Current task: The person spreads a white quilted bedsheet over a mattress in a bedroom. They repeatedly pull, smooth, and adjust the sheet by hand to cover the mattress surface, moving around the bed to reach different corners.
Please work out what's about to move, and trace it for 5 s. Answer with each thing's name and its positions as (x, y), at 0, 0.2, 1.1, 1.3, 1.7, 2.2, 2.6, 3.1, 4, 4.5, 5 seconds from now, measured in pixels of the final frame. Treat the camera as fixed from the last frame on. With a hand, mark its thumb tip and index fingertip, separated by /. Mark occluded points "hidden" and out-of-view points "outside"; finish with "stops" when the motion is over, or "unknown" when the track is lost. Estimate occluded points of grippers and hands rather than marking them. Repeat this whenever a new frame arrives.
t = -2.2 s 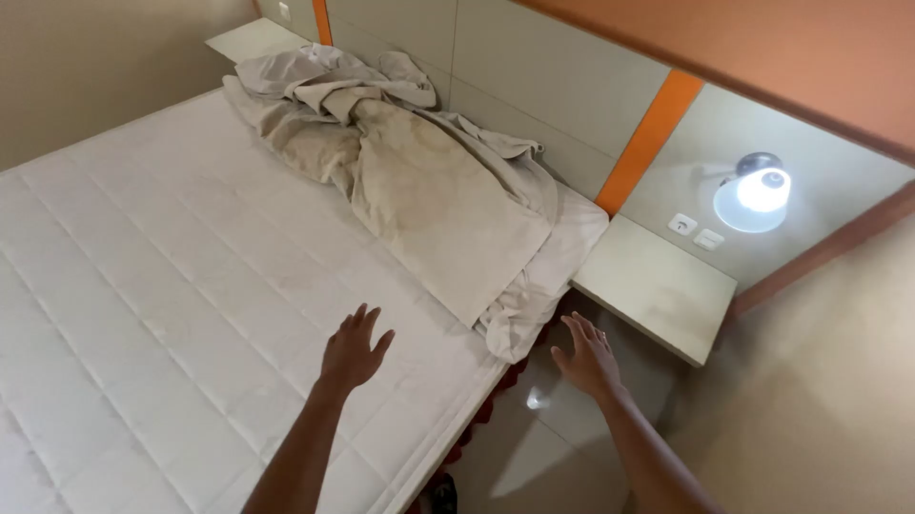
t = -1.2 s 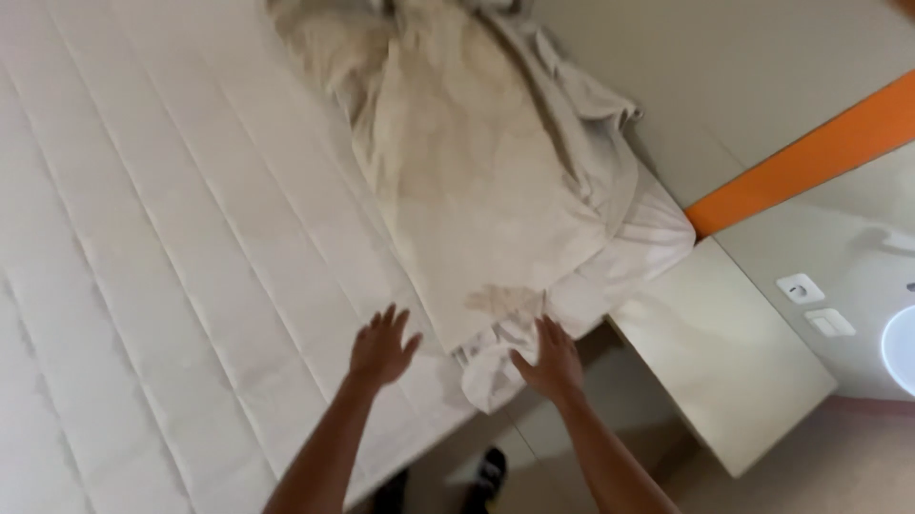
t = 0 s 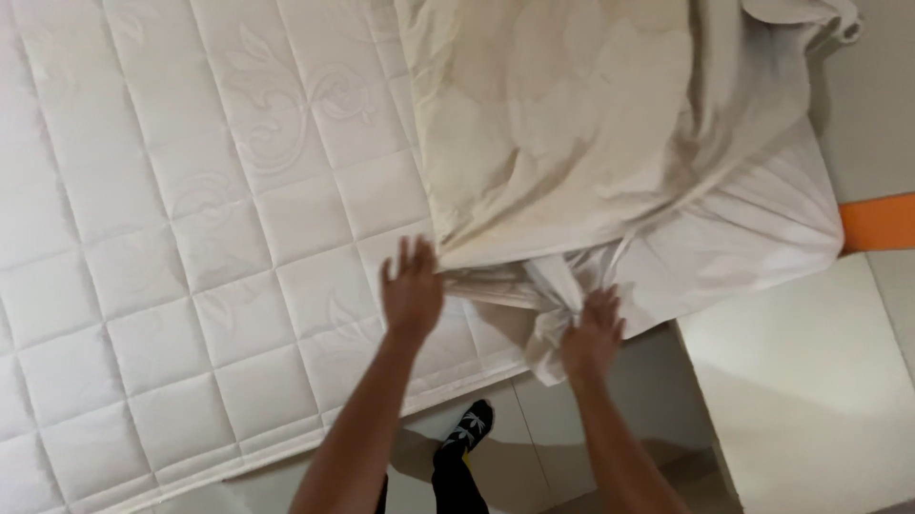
cream quilted mattress cover: (572, 100) (562, 104) (509, 83) (497, 90) (531, 101) (531, 101) (531, 101) (531, 101) (531, 101) (565, 71) (541, 70)
plain white bedsheet: (701, 250) (701, 229) (666, 203) (670, 205) (670, 198) stops
left hand: (436, 270)/(427, 241) (412, 293)/(402, 265) (365, 283)/(370, 255) (326, 304)/(331, 275) (380, 327)/(348, 289) (407, 348)/(380, 305) (465, 327)/(446, 280) (543, 297)/(534, 254) (612, 274)/(591, 220) (561, 239)/(563, 196) (449, 265)/(452, 215)
right hand: (571, 322)/(598, 289) (602, 314)/(620, 285) (579, 292)/(580, 272) (575, 297)/(579, 273) (540, 306)/(568, 262) (565, 329)/(588, 280) (609, 329)/(630, 281) (643, 306)/(658, 260) (626, 249)/(625, 217) (596, 233)/(593, 194) (510, 242)/(490, 193)

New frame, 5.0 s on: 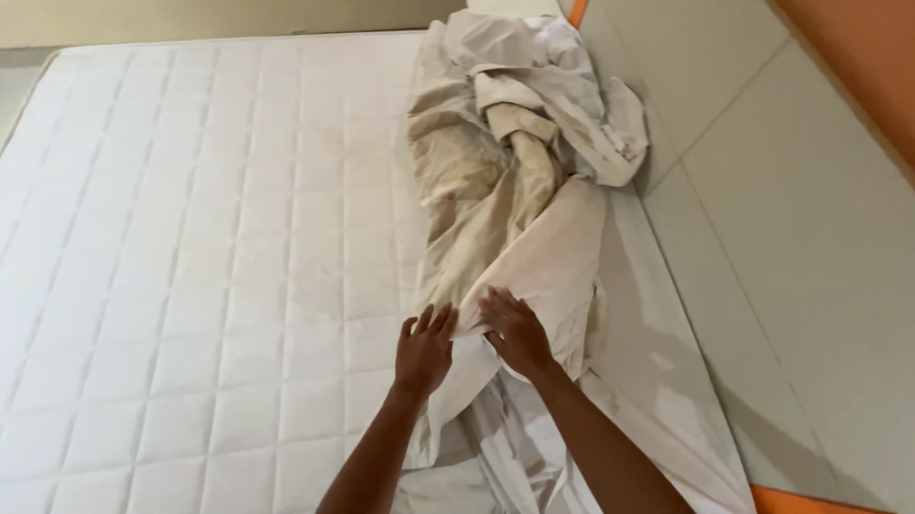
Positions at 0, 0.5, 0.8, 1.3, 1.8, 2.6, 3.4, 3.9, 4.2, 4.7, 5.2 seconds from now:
cream quilted mattress cover: (515, 236) (467, 254) (438, 249) (452, 240) (452, 240) (452, 240) (410, 237) (427, 237) (427, 235) (438, 216) (445, 216)
plain white bedsheet: (643, 350) (643, 350) (643, 350) (643, 350) (643, 350) (643, 350) (643, 350) (568, 323) (562, 320) (562, 312) (571, 323)
left hand: (446, 341)/(454, 308) (322, 364)/(328, 330) (290, 375)/(294, 340) (342, 363)/(334, 324) (361, 336)/(359, 296) (386, 399)/(385, 357) (411, 374)/(422, 343) (363, 357)/(379, 335) (413, 376)/(407, 332) (424, 316)/(414, 271) (407, 301)/(410, 275)
right hand: (488, 334)/(480, 299) (370, 354)/(358, 318) (334, 364)/(323, 324) (430, 358)/(441, 319) (502, 345)/(520, 306) (464, 418)/(501, 379) (461, 386)/(481, 343) (527, 394)/(529, 353) (475, 376)/(504, 335) (467, 333)/(487, 299) (491, 343)/(493, 308)

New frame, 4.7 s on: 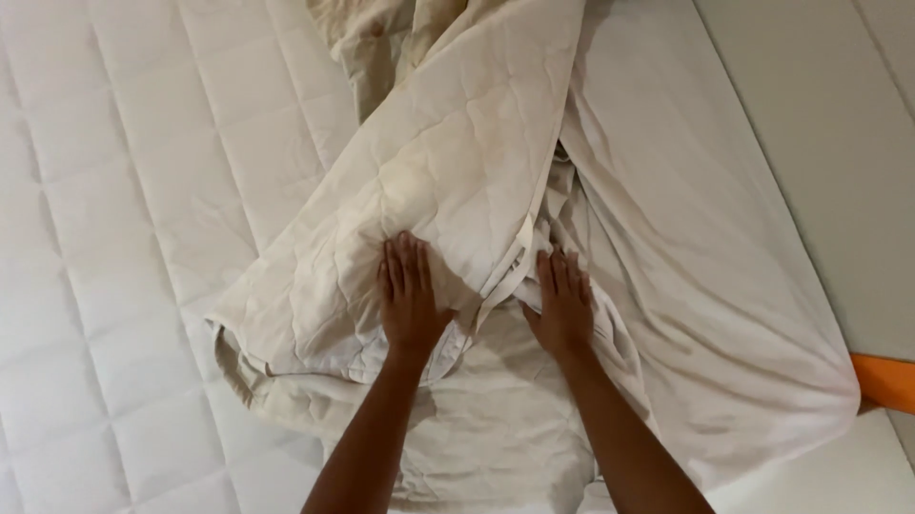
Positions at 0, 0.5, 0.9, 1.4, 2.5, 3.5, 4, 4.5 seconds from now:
cream quilted mattress cover: (443, 136) (454, 132) (439, 156) (487, 217) stops
plain white bedsheet: (672, 250) (678, 259) (670, 250) (720, 248) (720, 248) (720, 248) hidden hidden
left hand: (455, 298)/(424, 237) (422, 277)/(415, 239) (385, 312)/(370, 271) (386, 390)/(348, 340) outside outside outside outside
right hand: (522, 304)/(544, 251) (558, 307)/(553, 258) (638, 324)/(633, 273) (618, 345)/(650, 282) outside outside outside outside

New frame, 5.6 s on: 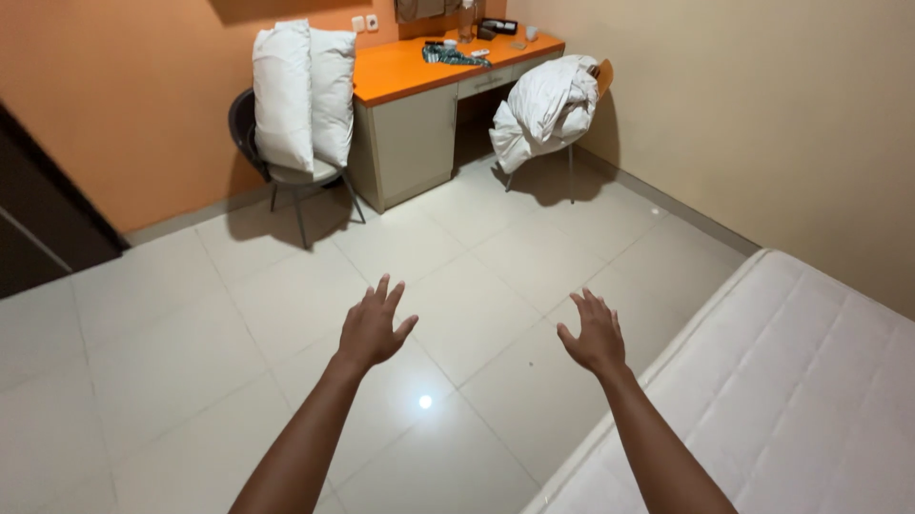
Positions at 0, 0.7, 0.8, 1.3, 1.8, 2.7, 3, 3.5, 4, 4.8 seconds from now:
left hand: (415, 322)/(400, 285) (400, 279)/(387, 248) (399, 272)/(386, 241) (393, 240)/(384, 215) (422, 160)/(417, 140) (474, 90)/(474, 76) (492, 64)/(494, 50) (528, 31)/(532, 18) (595, 19)/(601, 8) (677, 18)/(691, 7)
right hand: (559, 326)/(574, 293) (546, 294)/(560, 263) (547, 291)/(561, 260) (546, 262)/(560, 235) (545, 184)/(560, 162) (567, 121)/(585, 104) (581, 94)/(601, 76) (600, 71)/(619, 53) (659, 69)/(684, 54) (718, 57)/(745, 47)

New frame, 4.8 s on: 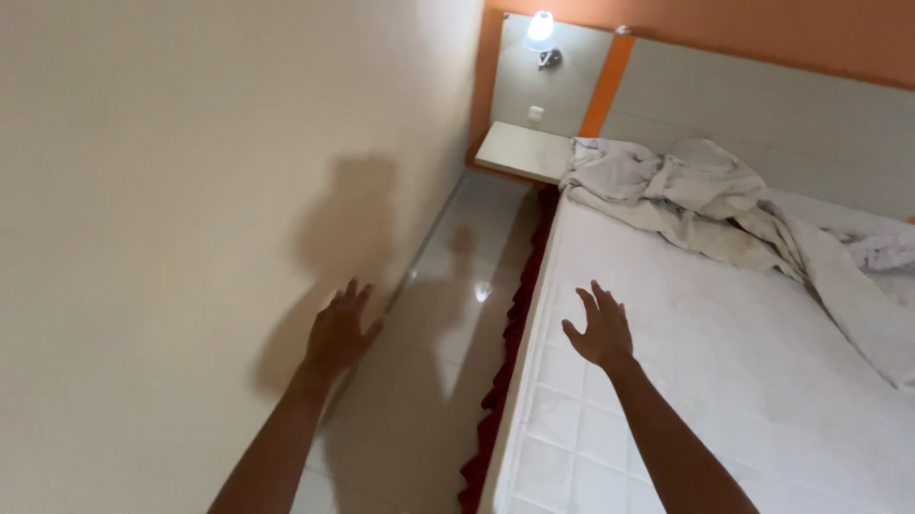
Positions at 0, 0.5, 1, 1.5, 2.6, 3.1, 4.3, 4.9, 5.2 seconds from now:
cream quilted mattress cover: (743, 221) (743, 221) (743, 221) (743, 221) (743, 221) (743, 221) (743, 221) (698, 183) (695, 180)
left hand: (384, 323)/(367, 287) (408, 272)/(401, 237) (442, 218)/(438, 193) (463, 197)/(462, 176) (521, 161)/(526, 150) (555, 169)/(560, 160) (626, 217)/(638, 199) (633, 194)/(639, 184) (627, 188)/(634, 180)
right hand: (564, 324)/(581, 289) (584, 303)/(606, 276) (587, 277)/(609, 255) (590, 254)/(611, 237) (609, 221)/(629, 214) (625, 220)/(644, 212) (634, 229)/(646, 218) (639, 196)/(646, 188) (634, 190)/(642, 181)

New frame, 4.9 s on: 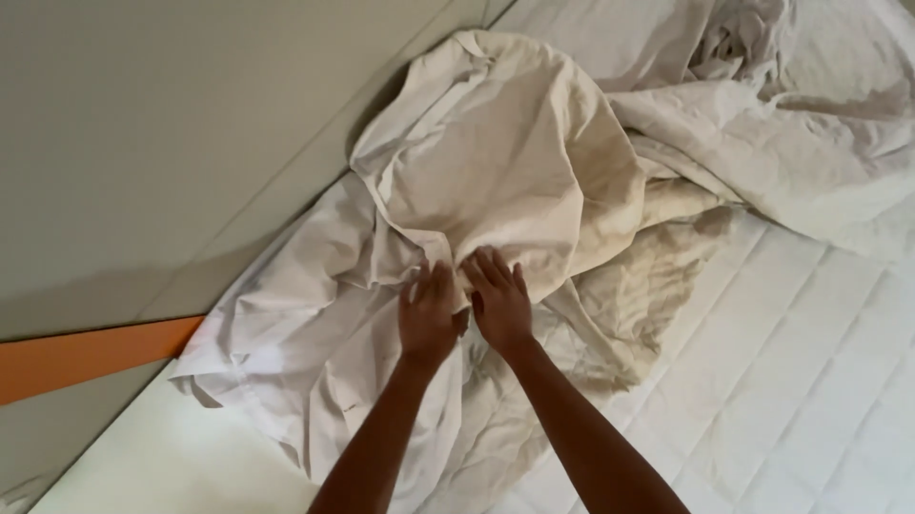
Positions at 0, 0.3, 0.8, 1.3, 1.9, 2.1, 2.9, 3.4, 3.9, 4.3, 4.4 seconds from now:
cream quilted mattress cover: (565, 178) (557, 180) (577, 187) (581, 219) (573, 246) (566, 240) (562, 252) (573, 227) (575, 250) (584, 256) (584, 256)
plain white bedsheet: (322, 321) (322, 321) (322, 321) (322, 321) (322, 321) (322, 321) (308, 366) (306, 353) (309, 324) (316, 316) (316, 316)
left hand: (466, 305)/(446, 266) (442, 303)/(426, 264) (494, 345)/(485, 305) (610, 446)/(600, 397) (492, 424)/(481, 379) (477, 411)/(475, 374) (447, 416)/(433, 371) (428, 386)/(438, 357) (371, 364)/(379, 337) (457, 354)/(438, 317) (460, 351)/(441, 315)
right hand: (476, 294)/(467, 260) (459, 295)/(449, 258) (522, 336)/(515, 299) (638, 431)/(633, 398) (563, 448)/(567, 410) (533, 454)/(539, 407) (449, 398)/(437, 377) (549, 358)/(539, 327) (659, 421)/(655, 383) (567, 385)/(594, 344) (560, 381)/(585, 339)

